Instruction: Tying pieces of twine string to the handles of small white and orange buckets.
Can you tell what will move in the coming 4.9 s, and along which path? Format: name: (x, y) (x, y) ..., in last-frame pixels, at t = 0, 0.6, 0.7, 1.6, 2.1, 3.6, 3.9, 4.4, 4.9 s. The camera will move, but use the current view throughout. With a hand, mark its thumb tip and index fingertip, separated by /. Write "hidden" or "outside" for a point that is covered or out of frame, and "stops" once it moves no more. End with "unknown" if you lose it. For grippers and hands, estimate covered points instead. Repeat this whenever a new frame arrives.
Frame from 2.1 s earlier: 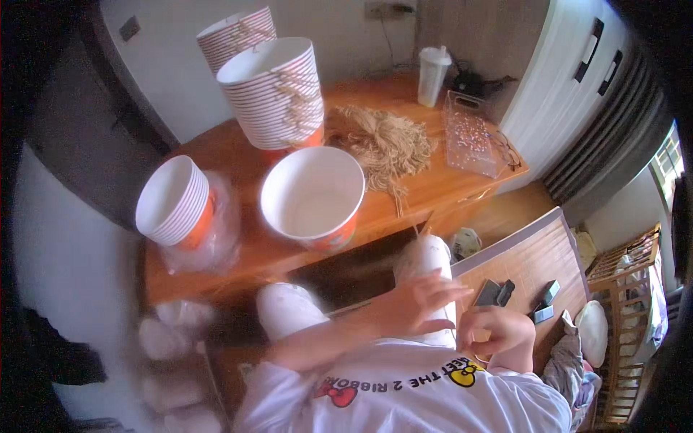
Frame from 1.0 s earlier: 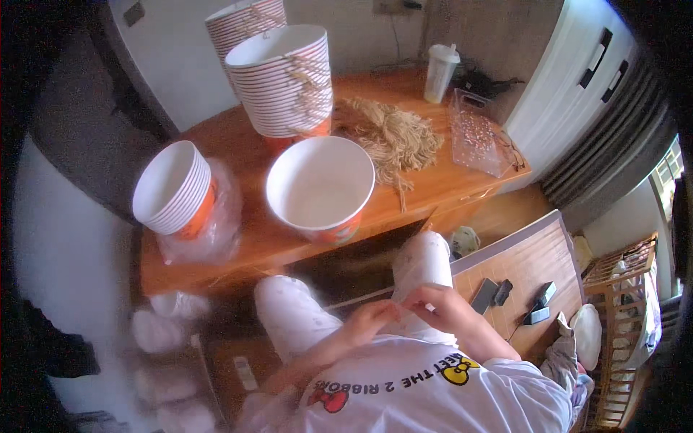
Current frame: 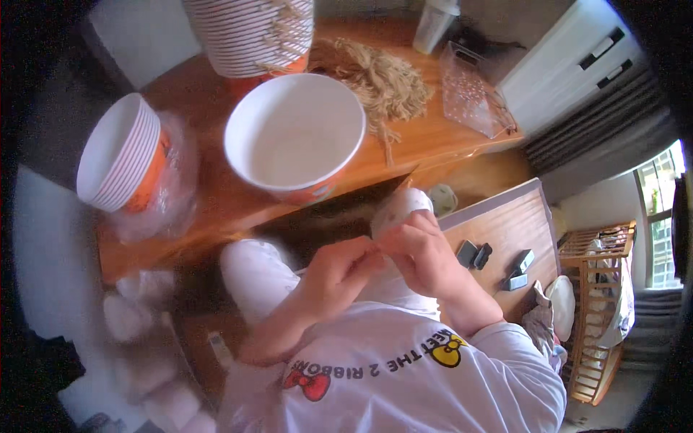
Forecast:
piece of twine: (381, 249) (325, 244) (325, 241) (305, 201) (297, 197) (307, 219) (306, 215) (304, 216) (289, 207)
left hand: (378, 258)/(377, 263) (301, 217)/(303, 233) (300, 210)/(302, 228) (307, 202)/(305, 209) (307, 204)/(300, 213) (297, 217)/(296, 210) (296, 217)/(298, 209) (298, 221)/(300, 200) (285, 219)/(278, 207)
right hand: (389, 250)/(387, 240) (354, 254)/(355, 229) (354, 254)/(354, 234) (311, 180)/(300, 146) (304, 188)/(288, 152) (321, 253)/(325, 241) (320, 228)/(321, 209) (312, 238)/(309, 222) (303, 223)/(292, 207)

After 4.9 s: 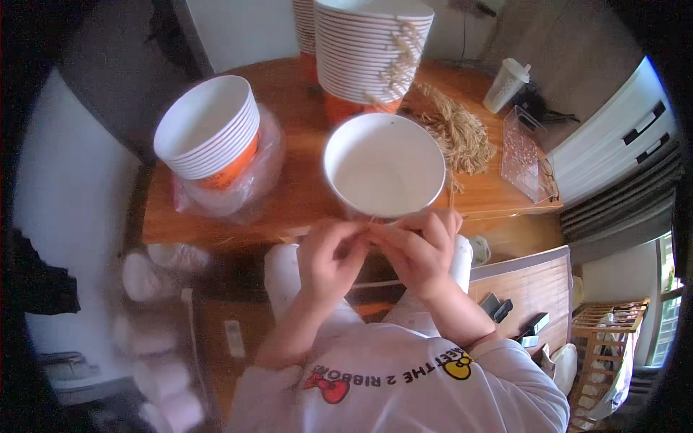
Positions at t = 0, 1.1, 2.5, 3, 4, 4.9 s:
piece of twine: (370, 227) (368, 231) (372, 236) (373, 232) (377, 242) (376, 241)
left hand: (361, 237)/(359, 225) (361, 239)/(357, 229) (361, 240)/(359, 230) (367, 230)/(368, 224) (367, 230)/(372, 233) (372, 237)/(375, 242)
right hand: (379, 244)/(377, 228) (374, 234)/(380, 219) (384, 236)/(393, 223) (383, 234)/(407, 219) (386, 249)/(411, 245) (384, 264)/(392, 244)

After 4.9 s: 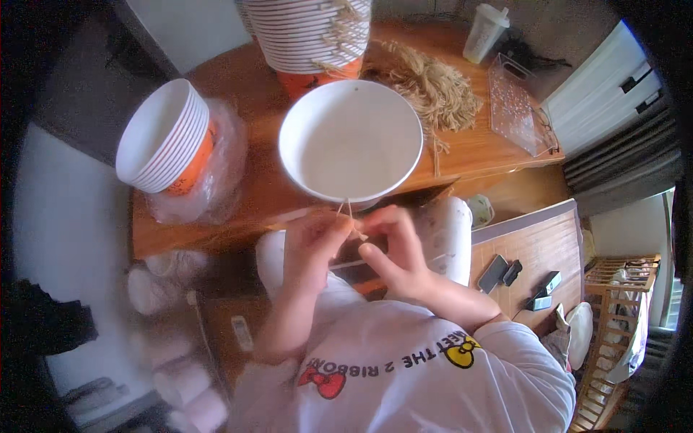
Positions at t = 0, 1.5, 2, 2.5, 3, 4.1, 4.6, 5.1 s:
white and orange paper bucket: (351, 144) (354, 161) (332, 303) (339, 191) (327, 176) (322, 160) stops
piece of twine: (351, 221) (348, 266) (418, 266) (390, 245) (379, 231) (384, 226) (382, 224) (370, 213)
left hand: (345, 217)/(351, 222) (344, 229)/(282, 165) (254, 236)/(305, 225) (267, 247)/(256, 239) (380, 254)/(391, 235) (298, 243)/(315, 264) (315, 233)/(327, 257) (320, 221)/(334, 239)
right hand: (362, 245)/(369, 222) (360, 321)/(361, 314) (431, 283)/(424, 261) (392, 253)/(385, 241) (381, 247)/(388, 222) (440, 192)/(441, 189) (438, 194)/(441, 189) (435, 201)/(440, 197)

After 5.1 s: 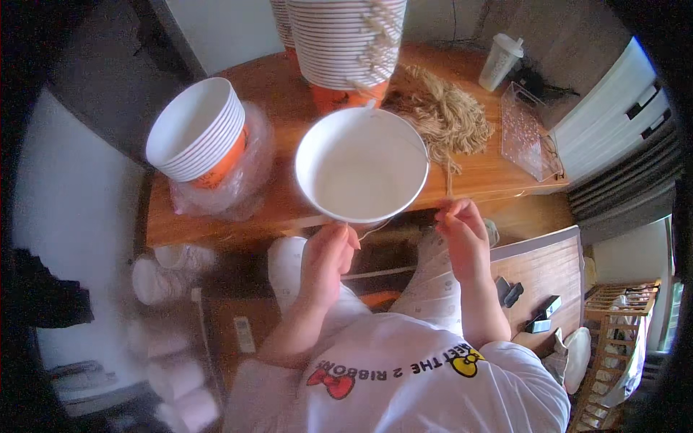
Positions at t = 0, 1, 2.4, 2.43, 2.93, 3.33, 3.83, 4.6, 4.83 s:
piece of twine: (388, 222) (349, 216) (348, 223) (349, 223) (355, 229) (357, 231) (351, 233) (343, 226) (341, 227)
left hand: (342, 226)/(353, 244) (350, 221)/(362, 228) (339, 227)/(337, 220) (339, 227)/(337, 220) (350, 230)/(348, 224) (351, 233)/(347, 224) (342, 238)/(341, 225) (338, 237)/(334, 224) (336, 237)/(333, 226)
right hand: (446, 217)/(451, 213) (359, 213)/(331, 198) (362, 244)/(363, 231) (362, 245)/(364, 234) (367, 252)/(371, 244) (366, 246)/(371, 234) (369, 244)/(368, 234) (360, 243)/(350, 227) (359, 237)/(347, 222)

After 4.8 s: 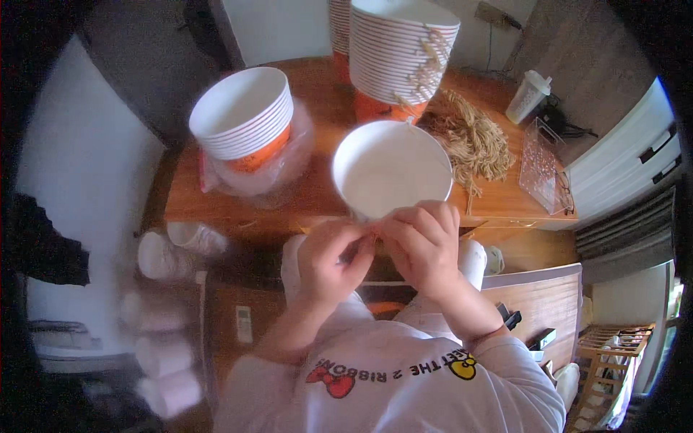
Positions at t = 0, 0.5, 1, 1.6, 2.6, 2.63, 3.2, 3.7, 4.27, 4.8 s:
left hand: (365, 236)/(365, 225) (367, 235)/(362, 227) (368, 242)/(365, 228) (367, 244)/(363, 236) (371, 247)/(367, 240) (371, 246)/(367, 239) (372, 244)/(370, 237) (373, 243)/(369, 236) (370, 244)/(368, 239) (374, 238)/(376, 230)
right hand: (388, 239)/(381, 222) (385, 236)/(383, 219) (385, 237)/(389, 220) (385, 238)/(395, 224) (390, 245)/(401, 228) (390, 245)/(403, 227) (392, 242)/(403, 227) (390, 245)/(403, 229) (389, 245)/(404, 235) (394, 244)/(415, 237)

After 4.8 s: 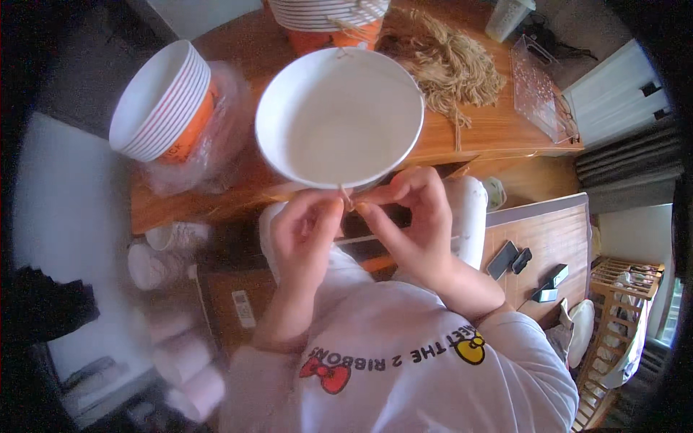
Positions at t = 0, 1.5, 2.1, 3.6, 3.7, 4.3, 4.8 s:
white and orange paper bucket: (340, 119) (340, 119) (340, 119) hidden hidden outside outside
piece of twine: (348, 199) (341, 203) (361, 209) hidden hidden hidden hidden
left hand: (338, 203)/(339, 193) (342, 218)/(339, 207) (311, 201)/(281, 190) unknown
right hand: (364, 208)/(389, 195) (363, 226)/(377, 217) (385, 232)/(399, 217) (435, 201)/(436, 200) (430, 197)/(431, 197) (411, 200)/(415, 202) (413, 198)/(416, 200)

